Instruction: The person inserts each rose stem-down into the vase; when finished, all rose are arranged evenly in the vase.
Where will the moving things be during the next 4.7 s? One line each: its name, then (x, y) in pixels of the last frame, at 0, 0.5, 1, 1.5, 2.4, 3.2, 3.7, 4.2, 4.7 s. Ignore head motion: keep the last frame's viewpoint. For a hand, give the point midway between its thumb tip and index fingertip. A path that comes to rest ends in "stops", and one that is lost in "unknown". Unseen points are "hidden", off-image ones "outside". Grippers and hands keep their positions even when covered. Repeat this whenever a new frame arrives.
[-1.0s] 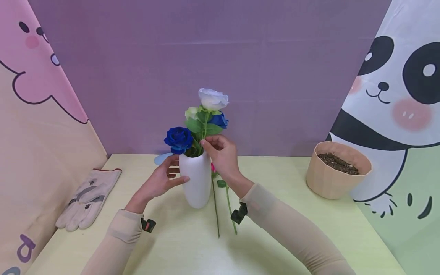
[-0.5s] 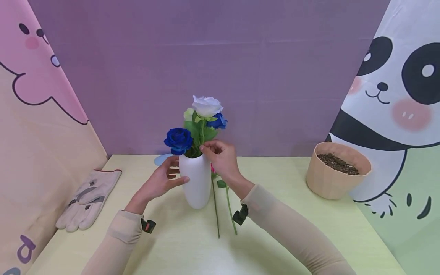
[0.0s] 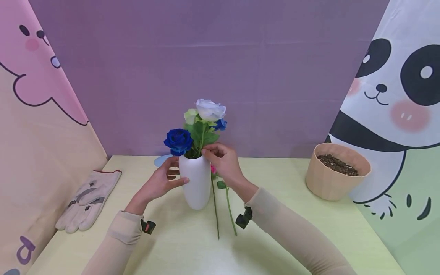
coral rose with leafy stem: (228, 197) (228, 197) (228, 197) (228, 197) (228, 197) (227, 181) (228, 182) (229, 181) (232, 174)
right hand: (212, 151) (222, 153) (229, 159) (233, 168) (236, 185) (233, 187) (235, 187) (239, 185) (242, 180)

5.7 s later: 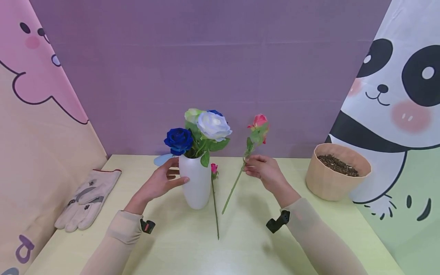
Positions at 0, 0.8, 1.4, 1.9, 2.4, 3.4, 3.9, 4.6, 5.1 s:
coral rose with leafy stem: (248, 153) (270, 137) (277, 131) (276, 129) (262, 128) (247, 122) (245, 119) (235, 117) (237, 118)
right hand: (253, 158) (266, 145) (266, 137) (262, 136) (248, 138) (233, 140) (230, 137) (224, 141) (226, 140)

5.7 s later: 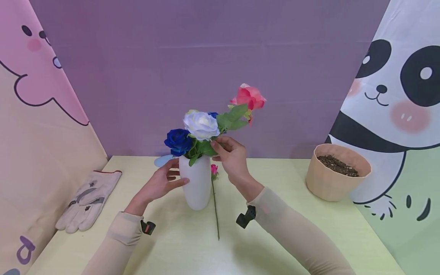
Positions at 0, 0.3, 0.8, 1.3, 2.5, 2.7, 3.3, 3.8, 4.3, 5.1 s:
coral rose with leafy stem: (234, 118) (226, 120) (225, 119) (222, 120) (219, 121) (221, 122) (219, 116) stops
right hand: (221, 143) (217, 146) (218, 143) (216, 146) (214, 147) (215, 148) (228, 150) (229, 161) (229, 165) (225, 184)

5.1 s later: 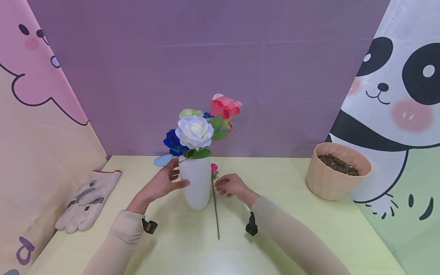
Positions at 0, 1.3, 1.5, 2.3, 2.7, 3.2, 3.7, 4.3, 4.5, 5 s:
small bright pink rose: (214, 195) (222, 192) (223, 188) (228, 179) (229, 175) (229, 173) (232, 165) (235, 164) (240, 161) (252, 150)
left hand: (196, 168) (196, 167) (196, 167) (199, 170) (199, 171) (200, 169) (201, 170) (202, 172) stops
right hand: (225, 183) (228, 184) (231, 180) (236, 171) (237, 170) (238, 167) (240, 163) (243, 160) (248, 156) (260, 146)

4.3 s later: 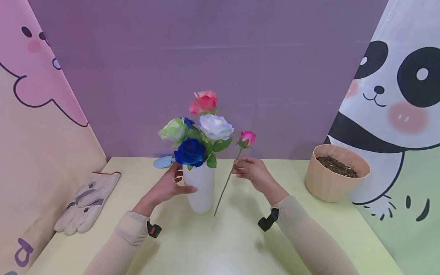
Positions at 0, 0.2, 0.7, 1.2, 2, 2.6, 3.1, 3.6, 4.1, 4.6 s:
small bright pink rose: (234, 164) (238, 161) (251, 150) (261, 142) (269, 139) (262, 137) (263, 137) (263, 137) (250, 136) (247, 135)
right hand: (243, 162) (247, 158) (259, 147) (268, 140) (272, 137) (265, 138) (266, 138) (263, 138) (248, 140) (243, 142)

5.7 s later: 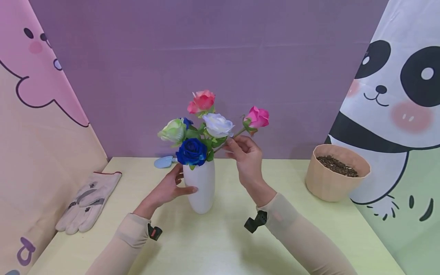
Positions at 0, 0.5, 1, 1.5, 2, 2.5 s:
small bright pink rose: (242, 131) (236, 134) (234, 133) (230, 131) stops
right hand: (238, 140) (229, 145) (229, 145) (223, 146) stops

